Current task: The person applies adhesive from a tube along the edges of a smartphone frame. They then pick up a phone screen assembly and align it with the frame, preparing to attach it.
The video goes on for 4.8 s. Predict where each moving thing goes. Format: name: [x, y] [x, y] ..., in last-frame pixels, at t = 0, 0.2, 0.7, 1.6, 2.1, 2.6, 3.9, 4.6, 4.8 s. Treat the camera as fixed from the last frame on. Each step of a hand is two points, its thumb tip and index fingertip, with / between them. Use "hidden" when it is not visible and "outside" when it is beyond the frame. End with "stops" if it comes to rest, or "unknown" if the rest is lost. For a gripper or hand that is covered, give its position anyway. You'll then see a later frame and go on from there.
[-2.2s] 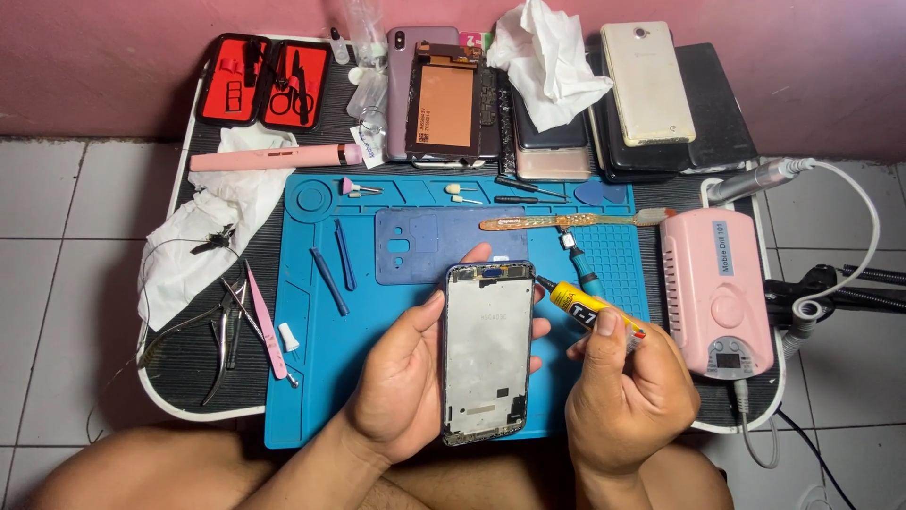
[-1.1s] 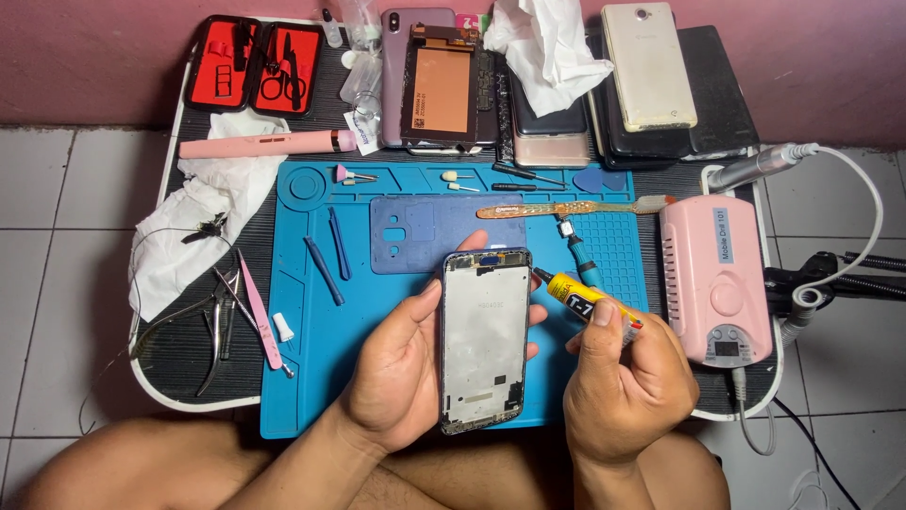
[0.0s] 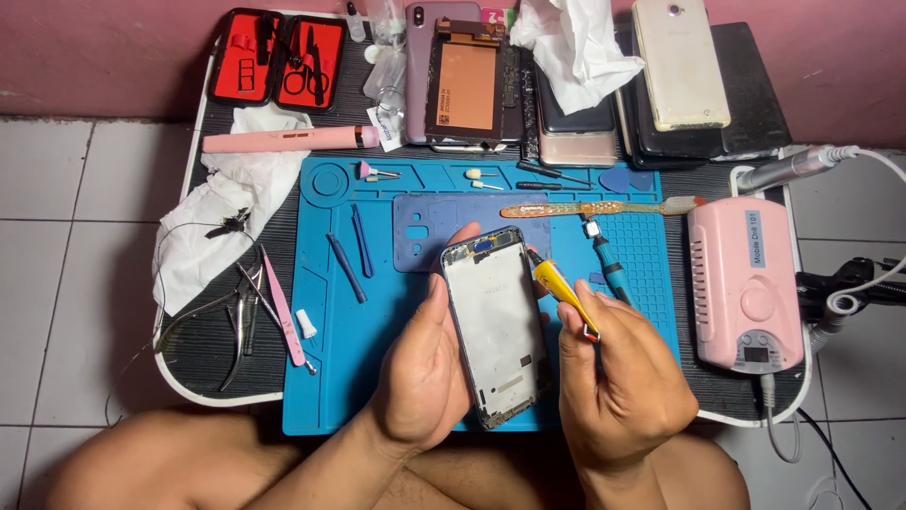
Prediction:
yellow adhesive tube: [562, 290] [558, 289] [542, 288] [532, 296] [534, 300] [536, 305] [538, 316] [540, 323] [540, 325]
right hand: [574, 311]/[581, 290] [569, 310]/[576, 289] [540, 305]/[566, 324] [532, 314]/[567, 370] [536, 321]/[572, 374] [537, 327]/[574, 382] [538, 339]/[578, 393] [540, 347]/[580, 402] [541, 349]/[580, 402]

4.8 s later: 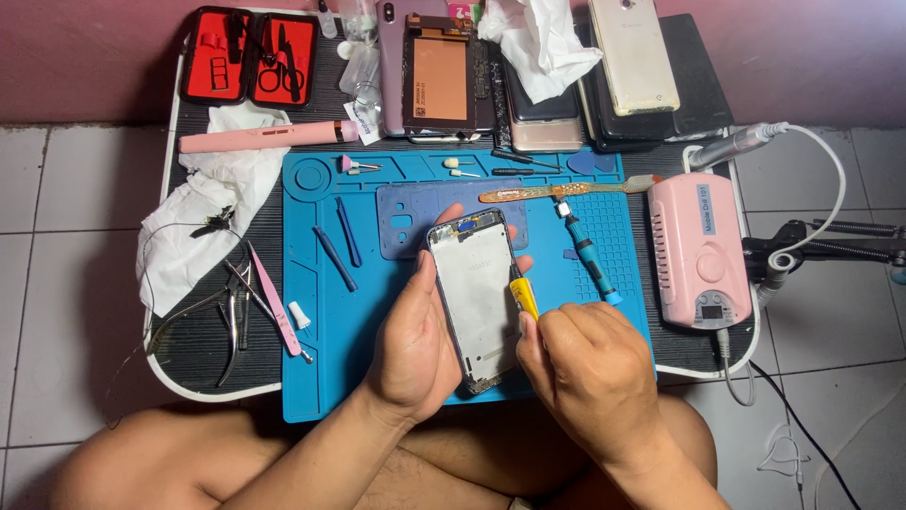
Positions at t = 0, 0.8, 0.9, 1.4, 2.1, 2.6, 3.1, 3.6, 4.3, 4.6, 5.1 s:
yellow adhesive tube: [525, 297] [529, 308] [529, 307] [531, 314] [535, 323] [537, 330] [554, 344] [545, 328] stops
right hand: [527, 320]/[565, 363] [531, 327]/[568, 370] [531, 328]/[568, 371] [533, 334]/[574, 379] [537, 344]/[575, 386] [541, 350]/[577, 392] [564, 357]/[579, 394] [554, 340]/[575, 384] stops

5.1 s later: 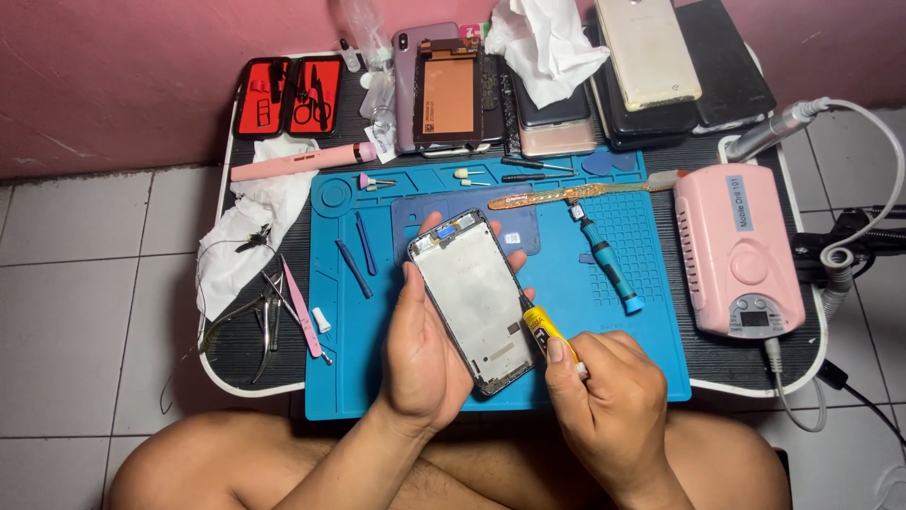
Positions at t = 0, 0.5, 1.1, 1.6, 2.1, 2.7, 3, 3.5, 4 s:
yellow adhesive tube: [548, 336] [551, 336] [548, 333] [553, 340] [556, 343] [557, 347] stops
left hand: [407, 263]/[442, 213] [405, 261]/[441, 212] [400, 257]/[437, 207] [402, 259]/[440, 211] [403, 259]/[438, 211] [403, 261]/[437, 213] [398, 262]/[432, 211] [392, 265]/[422, 212] [388, 268]/[416, 214]
right hand: [557, 345]/[582, 395] [558, 346]/[580, 392] [559, 342]/[577, 385] [563, 348]/[584, 393] [564, 351]/[585, 395] [567, 355]/[588, 398] [567, 357]/[591, 402] stops

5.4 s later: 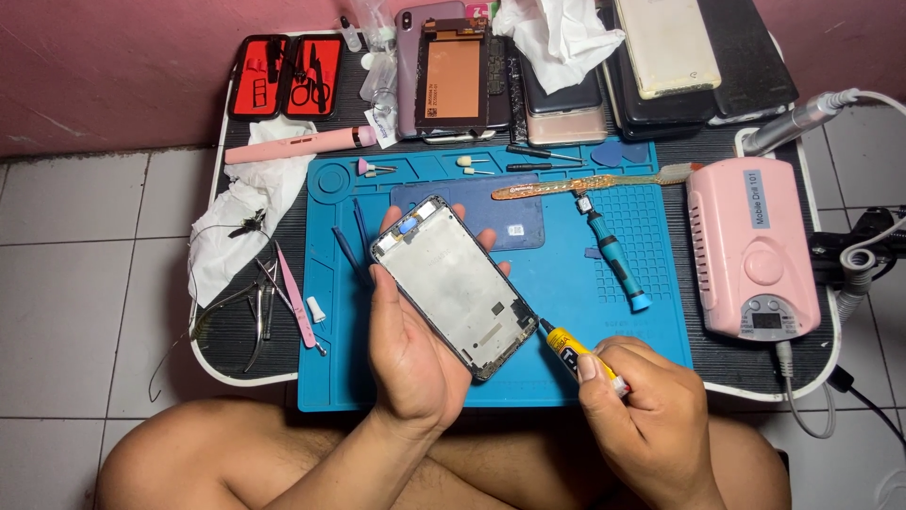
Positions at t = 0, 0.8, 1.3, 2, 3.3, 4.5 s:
smartphone frame: [453, 288] [451, 287] [434, 285] [386, 288] [342, 351] [342, 351]
yellow adhesive tube: [578, 357] [576, 360] [651, 288] [518, 269] [443, 332] [96, 205]
left hand: [373, 268]/[400, 208] [371, 267]/[398, 207] [363, 257]/[402, 199] [369, 253]/[387, 180] [428, 344]/[463, 306] [54, 192]/[133, 178]
right hand: [586, 361]/[613, 410] [582, 362]/[614, 410] [642, 310]/[622, 277] [446, 357]/[455, 224] [416, 343]/[420, 367] [342, 314]/[335, 261]

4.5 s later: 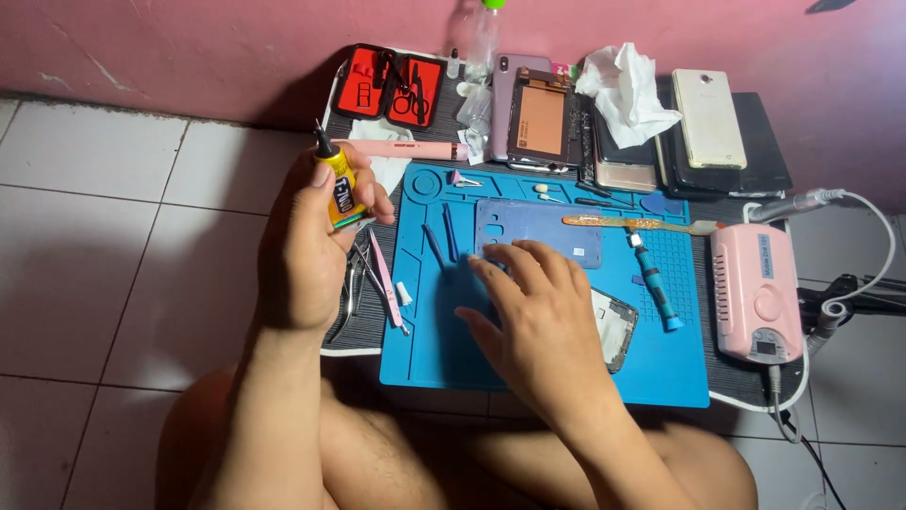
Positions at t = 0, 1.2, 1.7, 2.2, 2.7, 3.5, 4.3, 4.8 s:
yellow adhesive tube: [340, 187] [545, 309] [544, 311] [545, 314] [544, 315] [533, 310] [492, 282] [470, 267]
white adhesive cap: [403, 293] [620, 259] [612, 262] [612, 267] [610, 271] [562, 303] hidden hidden
left hand: [323, 172]/[365, 170] [545, 313]/[577, 284] [545, 317]/[574, 288] [545, 318]/[577, 292] [543, 316]/[578, 292] [542, 323]/[548, 290] [514, 351]/[496, 318] [442, 262]/[413, 239]
right hand: [462, 307]/[468, 263] [631, 275]/[642, 248] [620, 279]/[636, 253] [621, 283]/[635, 258] [619, 284]/[632, 260] [577, 313]/[591, 297] [534, 344]/[536, 347] [511, 267]/[513, 314]

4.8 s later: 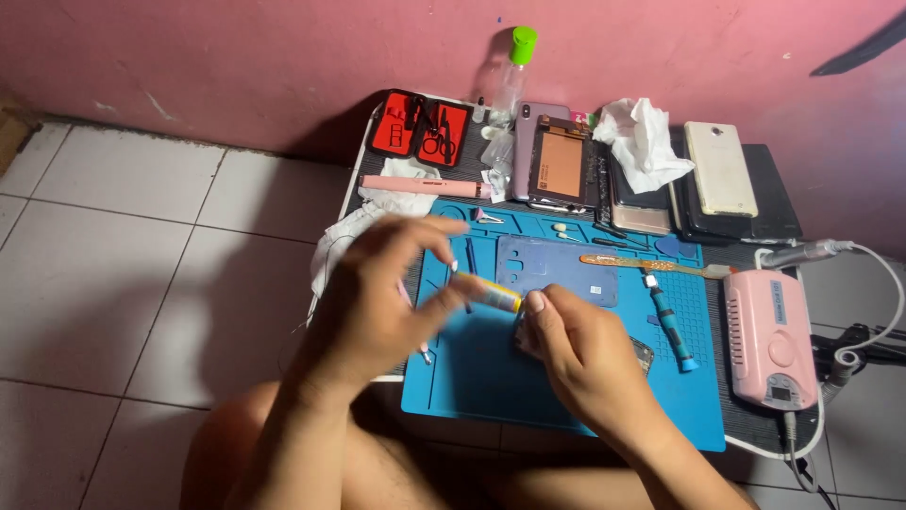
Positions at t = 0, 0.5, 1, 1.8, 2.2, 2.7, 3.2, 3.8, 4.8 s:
smartphone frame: [583, 346] [583, 346] [583, 346] [583, 346] [583, 346] [580, 353] [586, 364] [602, 356] [664, 344]
yellow adhesive tube: [490, 295] [426, 263] [429, 271] stops
copper-backed screen assembly: [561, 162] [561, 162] [558, 158] [669, 199] [726, 284] [773, 295] [763, 293] [776, 284] hidden
left hand: [472, 291]/[444, 268] [356, 201]/[358, 216] [308, 199]/[371, 239] [540, 351]/[533, 325] [562, 409]/[593, 340] [612, 457]/[622, 363] [587, 412]/[606, 366] [616, 356]/[674, 361] [667, 364]/[600, 242]
right hand: [531, 296]/[531, 341] [426, 297]/[456, 318] [532, 164]/[591, 166] [650, 240]/[697, 191] [734, 318]/[714, 261] [801, 314]/[791, 276] [794, 311]/[803, 265] [797, 309]/[805, 283] [659, 314]/[722, 279]

